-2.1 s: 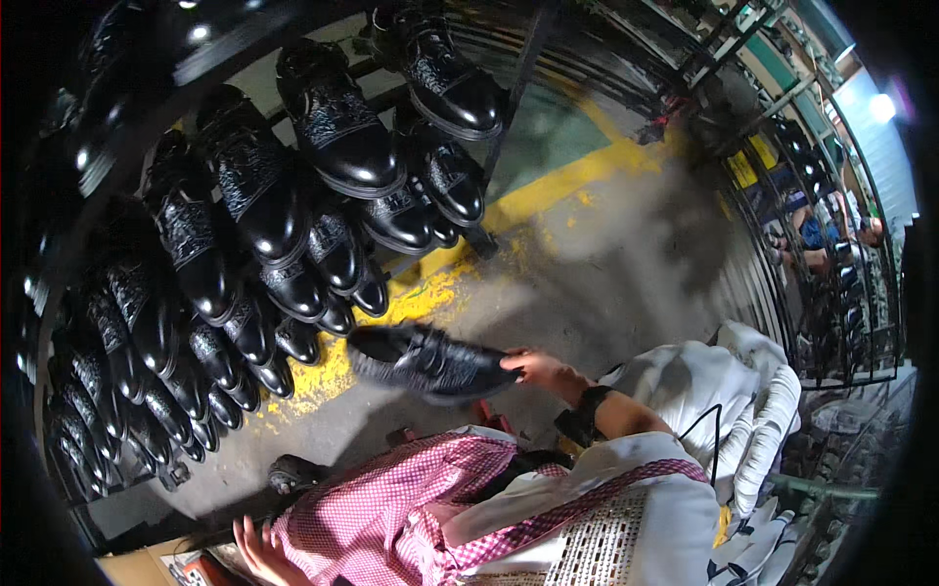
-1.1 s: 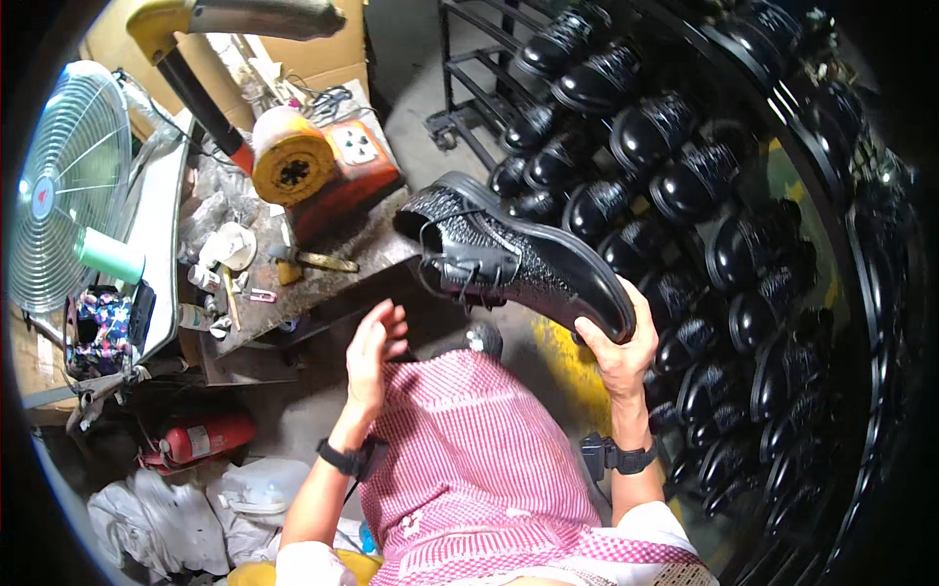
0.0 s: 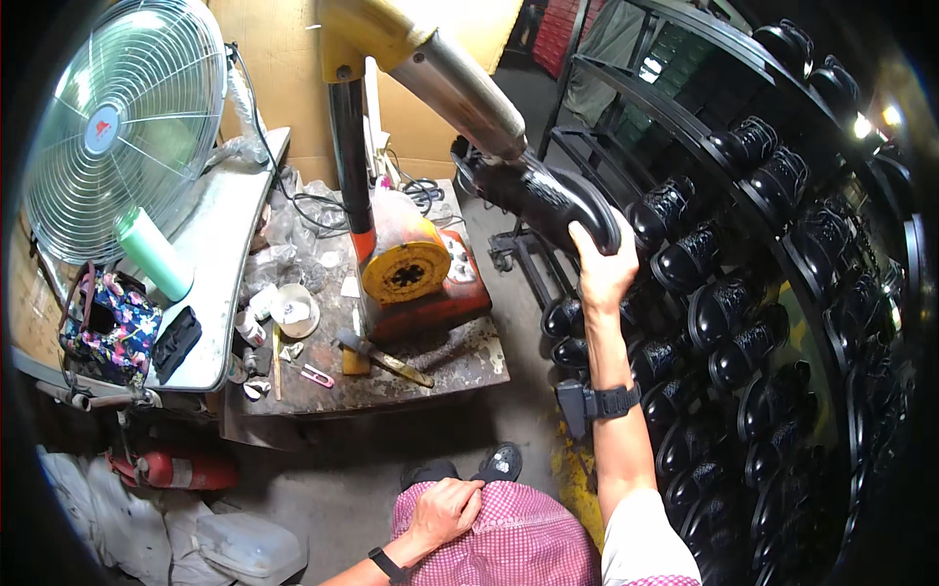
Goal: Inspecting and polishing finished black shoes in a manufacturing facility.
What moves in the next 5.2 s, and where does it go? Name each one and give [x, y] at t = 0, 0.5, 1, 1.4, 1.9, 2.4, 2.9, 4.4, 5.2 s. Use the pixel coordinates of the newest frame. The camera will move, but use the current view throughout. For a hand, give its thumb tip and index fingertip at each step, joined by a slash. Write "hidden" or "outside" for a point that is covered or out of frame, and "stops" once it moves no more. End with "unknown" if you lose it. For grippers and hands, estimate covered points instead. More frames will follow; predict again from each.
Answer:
black leather lace-up shoe: [537, 196] [541, 241] [533, 225] [527, 221] [528, 195] [548, 242] [546, 312] hidden hidden
left hand: [478, 493]/[480, 485] [480, 493]/[482, 487] [479, 494]/[481, 486] [480, 493]/[482, 486] [476, 493]/[479, 487] [478, 493]/[482, 486] [460, 485]/[464, 482] [553, 506]/[560, 501] [537, 514]/[544, 509]
right hand: [575, 225]/[606, 207] [602, 289]/[595, 284] [590, 271]/[577, 273] [585, 259]/[568, 263] [569, 228]/[548, 230] [610, 282]/[591, 288] [605, 363]/[596, 358] [635, 571]/[618, 574] outside

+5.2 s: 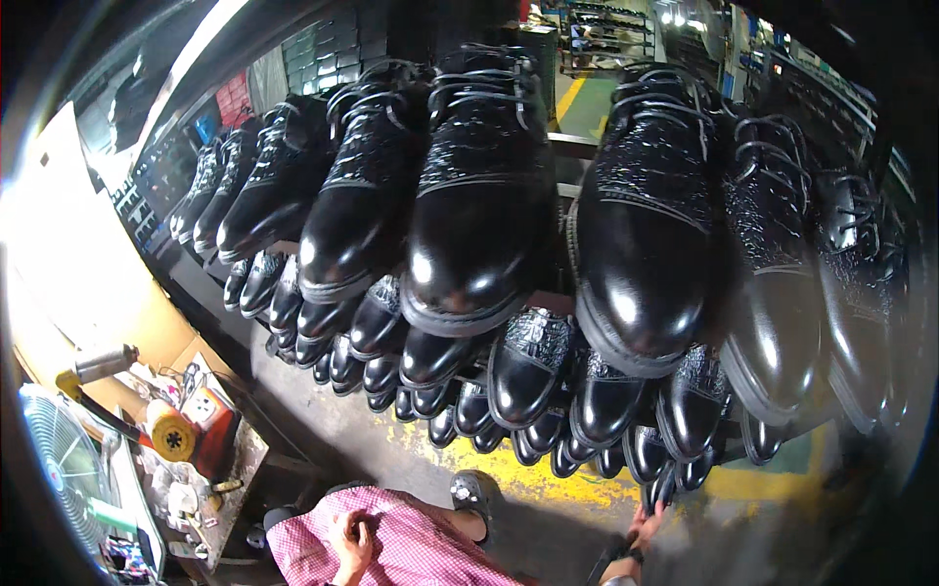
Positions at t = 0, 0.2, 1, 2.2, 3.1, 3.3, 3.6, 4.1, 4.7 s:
black leather lace-up shoe: [659, 485] [636, 516] [320, 529] [162, 368] [166, 360] [201, 359] [214, 364] [204, 366] [193, 366]
left hand: [362, 524]/[361, 517] [360, 524]/[362, 518] [256, 524]/[260, 501] [282, 539]/[276, 528] stops
right hand: [661, 501]/[659, 498] [638, 555]/[631, 553] [397, 530]/[377, 476] [173, 365]/[174, 335] [180, 356]/[182, 329] [221, 355]/[232, 335] [246, 360]/[251, 362] [231, 364]/[238, 374] [221, 365]/[224, 377]

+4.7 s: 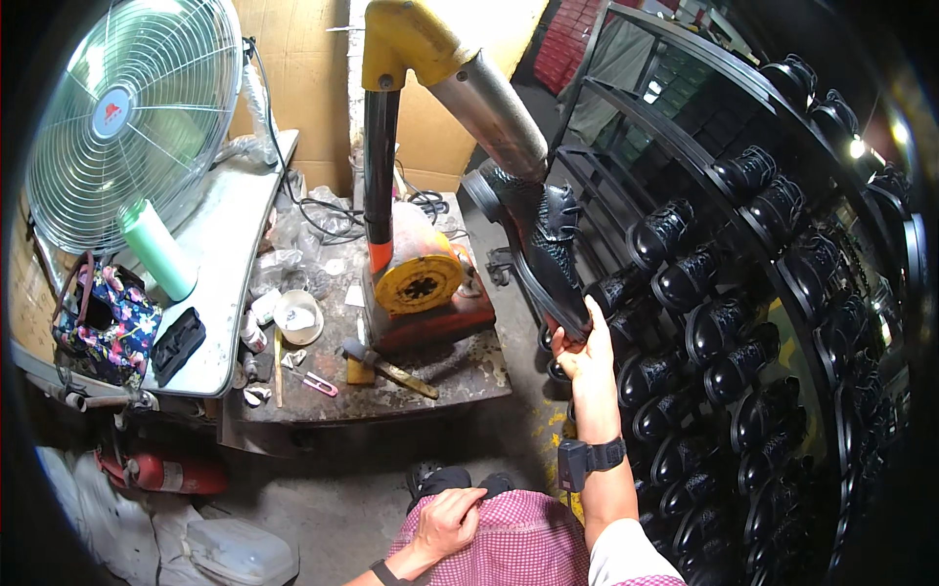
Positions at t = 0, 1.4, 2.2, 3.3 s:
black leather lace-up shoe: [537, 246] [552, 348] [543, 452] [599, 563]
left hand: [472, 504]/[481, 492] [467, 500]/[475, 490] [536, 489]/[517, 456] [580, 537]/[572, 496]
right hand: [590, 295]/[568, 301] [597, 417]/[572, 420] [583, 520]/[558, 520] outside/[635, 564]

